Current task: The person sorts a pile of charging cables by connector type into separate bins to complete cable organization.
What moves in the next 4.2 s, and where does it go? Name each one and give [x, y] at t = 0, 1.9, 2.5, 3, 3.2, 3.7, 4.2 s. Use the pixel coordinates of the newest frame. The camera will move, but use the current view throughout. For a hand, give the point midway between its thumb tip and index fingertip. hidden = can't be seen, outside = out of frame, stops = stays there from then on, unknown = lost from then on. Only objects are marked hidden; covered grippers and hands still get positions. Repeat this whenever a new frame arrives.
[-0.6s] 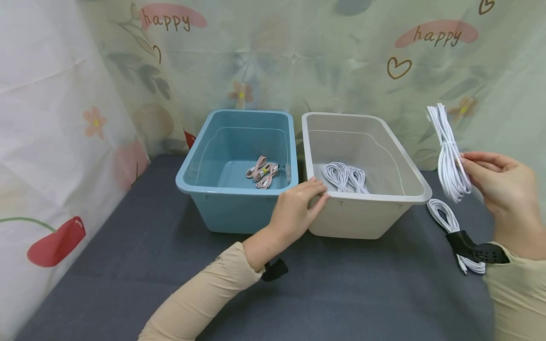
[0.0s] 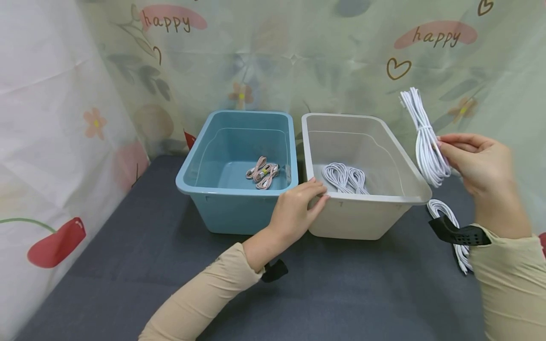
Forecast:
coiled white charging cable: [426, 137] [362, 125] [347, 129] [340, 136] [340, 137] [337, 139] [328, 176]
right hand: [430, 142] [365, 125] [351, 130] [342, 135] stops

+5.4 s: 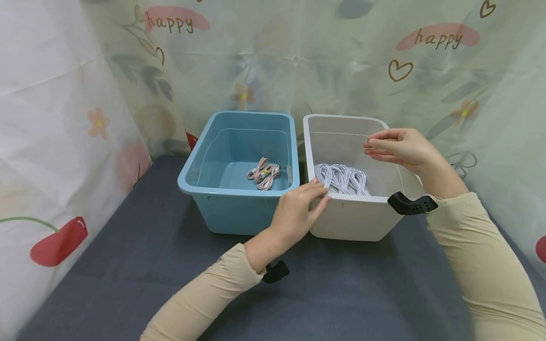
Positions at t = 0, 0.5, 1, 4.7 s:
right hand: [364, 142] [384, 154] [417, 166] unknown

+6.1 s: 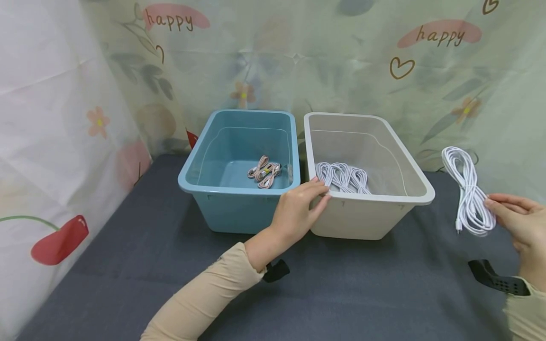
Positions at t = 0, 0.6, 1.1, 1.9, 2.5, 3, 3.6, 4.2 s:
coiled white charging cable: hidden [471, 178] [463, 160] [417, 132] [386, 128] [374, 132] [349, 179] [349, 179]

